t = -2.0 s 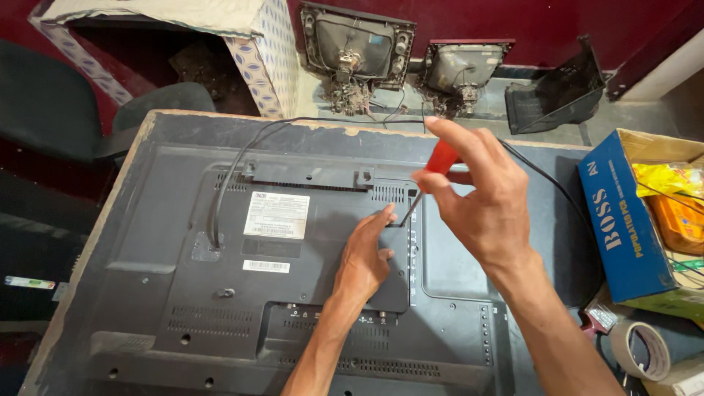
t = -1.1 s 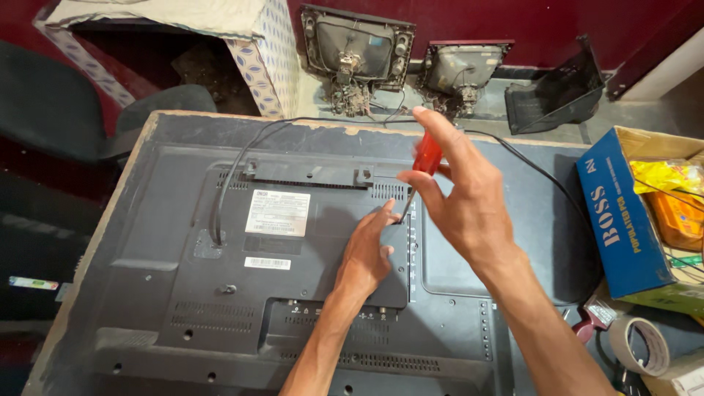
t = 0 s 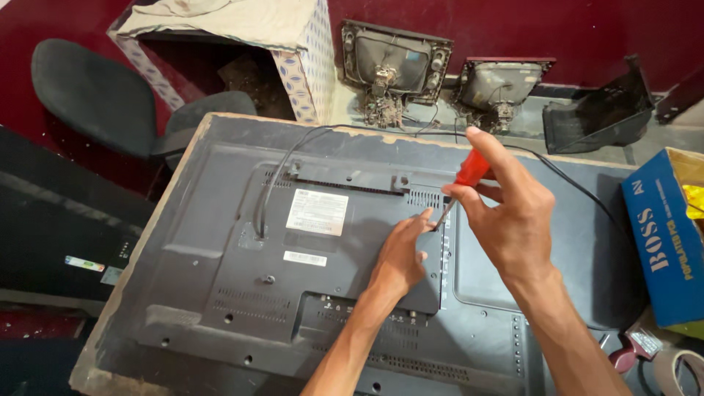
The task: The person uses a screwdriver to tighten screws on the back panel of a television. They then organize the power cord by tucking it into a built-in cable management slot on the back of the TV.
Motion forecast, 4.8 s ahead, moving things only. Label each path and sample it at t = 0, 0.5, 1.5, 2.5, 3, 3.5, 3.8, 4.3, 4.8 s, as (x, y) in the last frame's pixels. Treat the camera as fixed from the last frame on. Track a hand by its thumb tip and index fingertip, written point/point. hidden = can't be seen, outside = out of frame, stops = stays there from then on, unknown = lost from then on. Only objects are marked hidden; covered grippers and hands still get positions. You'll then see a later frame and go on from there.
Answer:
red-handled screwdriver: (462, 184) (463, 187) (462, 181) (466, 184) (468, 178) (504, 186) (617, 268) (590, 315) (582, 307)
left hand: (418, 256)/(430, 210) (420, 257)/(427, 209) (376, 311)/(378, 280) (392, 307)/(397, 300) (352, 313)/(354, 301) (290, 302)/(280, 274) (291, 302)/(279, 275) (337, 314)/(328, 284) (319, 300)/(304, 269)
right hand: (450, 186)/(472, 132) (457, 186)/(473, 140) (459, 190)/(476, 143) (465, 204)/(482, 162) (468, 200)/(490, 153) (512, 209)/(569, 187) (639, 297)/outside (616, 363)/(627, 364) (584, 352)/(591, 333)

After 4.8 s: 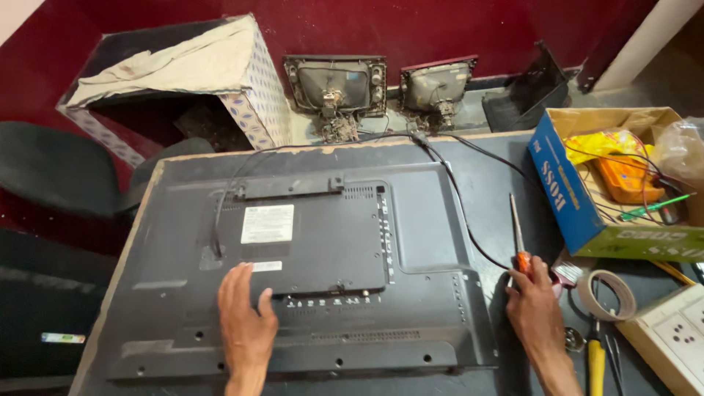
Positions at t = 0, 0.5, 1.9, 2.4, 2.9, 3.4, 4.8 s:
red-handled screwdriver: (521, 255) (496, 234) stops
black power cord: (324, 143) (331, 140) (343, 141) (327, 146) (275, 174) (325, 185) (347, 266)
left hand: (266, 290)/(246, 263) (229, 220)/(222, 207) (248, 273)/(248, 260) (221, 266)/(219, 262) (168, 195)/(167, 185) (222, 188)/(226, 183) (263, 260)/(265, 262)
right hand: (510, 287)/(512, 269) (444, 199)/(454, 180) (434, 156)/(434, 148) (368, 155)/(355, 124) (284, 164)/(279, 152) (352, 175)/(349, 168) (416, 260)/(405, 247)

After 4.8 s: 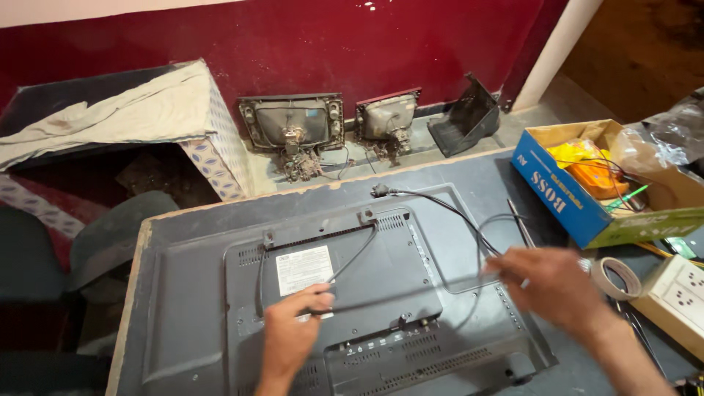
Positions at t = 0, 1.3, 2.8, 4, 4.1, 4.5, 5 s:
red-handled screwdriver: (521, 228) (521, 228) (521, 228) (509, 217) (510, 209) (505, 202) (510, 221)
black power cord: (380, 299) (333, 194) (435, 269) (373, 260) (373, 258) (372, 258) (354, 260)
left hand: (326, 307)/(326, 309) (262, 227)/(258, 222) (408, 282)/(386, 290) (392, 319)/(378, 319) (390, 317)/(377, 316) (381, 313)/(374, 311) (325, 300)/(336, 316)
right hand: (500, 275)/(488, 264) (405, 167)/(408, 164) (568, 219)/(567, 210) (500, 221)/(504, 219) (509, 217)/(511, 212) (499, 222)/(500, 207) (344, 345)/(332, 297)

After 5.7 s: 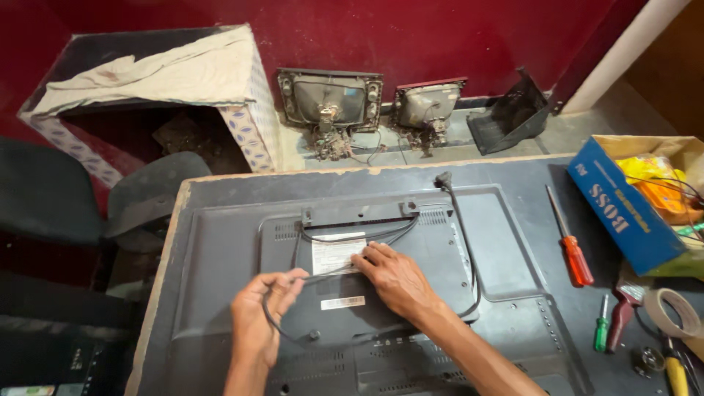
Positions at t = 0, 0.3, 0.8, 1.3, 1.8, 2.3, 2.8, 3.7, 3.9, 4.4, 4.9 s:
black power cord: (341, 270) (320, 243) (338, 239) (368, 240) (381, 235) (380, 236) (368, 236) (346, 241) (371, 238) (391, 238) (389, 242)
left hand: (286, 277)/(294, 279) (269, 235)/(270, 234) (316, 203)/(308, 196) (325, 207)/(321, 204) (331, 239)/(337, 224) (406, 292)/(404, 277) (366, 266)/(366, 269) (310, 233)/(296, 223) (312, 235)/(299, 224) (354, 221)/(358, 204) (371, 210)/(380, 196)
right hand: (372, 271)/(356, 254) (347, 262)/(337, 250) (357, 231)/(350, 219) (429, 203)/(426, 200) (435, 287)/(426, 259) (425, 317)/(410, 283) (396, 257)/(394, 249) (315, 211)/(327, 200) (350, 199)/(360, 192) (398, 202)/(395, 197) (402, 196)/(397, 191)

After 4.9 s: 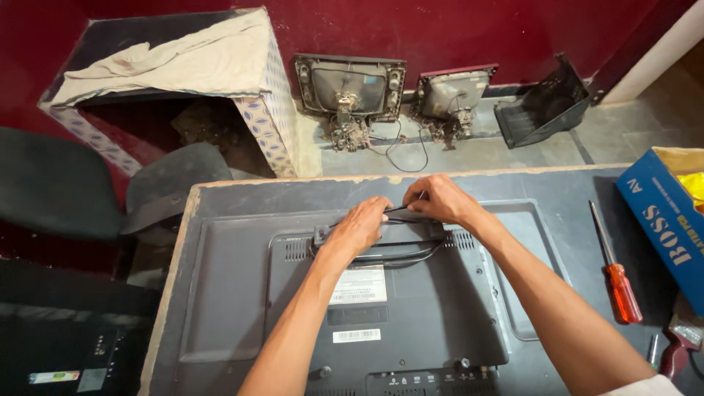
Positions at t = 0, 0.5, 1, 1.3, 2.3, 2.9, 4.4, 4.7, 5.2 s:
black power cord: (396, 260) (395, 259) (391, 259) (389, 261) (393, 253) (388, 255) (407, 253) (407, 251) (391, 250)
left hand: (377, 223)/(388, 207) (376, 222)/(389, 198) (382, 214)/(382, 212) (385, 211)/(383, 210) (388, 209)/(391, 206) (393, 211)/(386, 219) (394, 297)/(399, 253) (394, 310)/(395, 259) (400, 332)/(399, 271)
right hand: (413, 209)/(408, 202) (410, 202)/(406, 197) (397, 211)/(392, 207) (403, 216)/(396, 202) (412, 213)/(393, 190) (409, 209)/(395, 192) (439, 202)/(440, 198) (457, 210)/(460, 193) (570, 358)/(579, 338)

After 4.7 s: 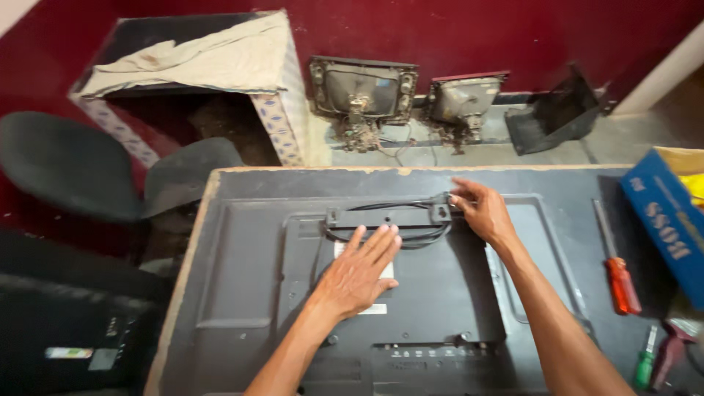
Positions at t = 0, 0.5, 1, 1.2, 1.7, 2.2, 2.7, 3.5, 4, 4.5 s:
red-handled screwdriver: (615, 260) (615, 260) (626, 257) (633, 266) outside outside outside outside outside (652, 376)
black power cord: (409, 238) (394, 234) stops
small green screwdriver: (646, 363) (646, 363) (646, 363) (646, 363) (646, 363) (646, 363) (674, 336) (657, 314) stops
maroon-handled paintbrush: (672, 348) (672, 348) (672, 348) (672, 348) (672, 348) (672, 348) (674, 330) (660, 318) stops
small round metal part: hidden (687, 390) (687, 390) (687, 390) (687, 390) (687, 390) (690, 372) (690, 358) stops
left hand: (397, 285)/(398, 238) (404, 303)/(402, 246) outside/(488, 341) outside/(560, 350) (636, 387)/(658, 340) outside (698, 385)/outside outside outside outside
right hand: (455, 198)/(457, 183) (561, 323)/(568, 305) (612, 289)/(620, 272) (620, 285)/(621, 271) outside outside outside outside (592, 286)/(594, 267) outside/(521, 383)

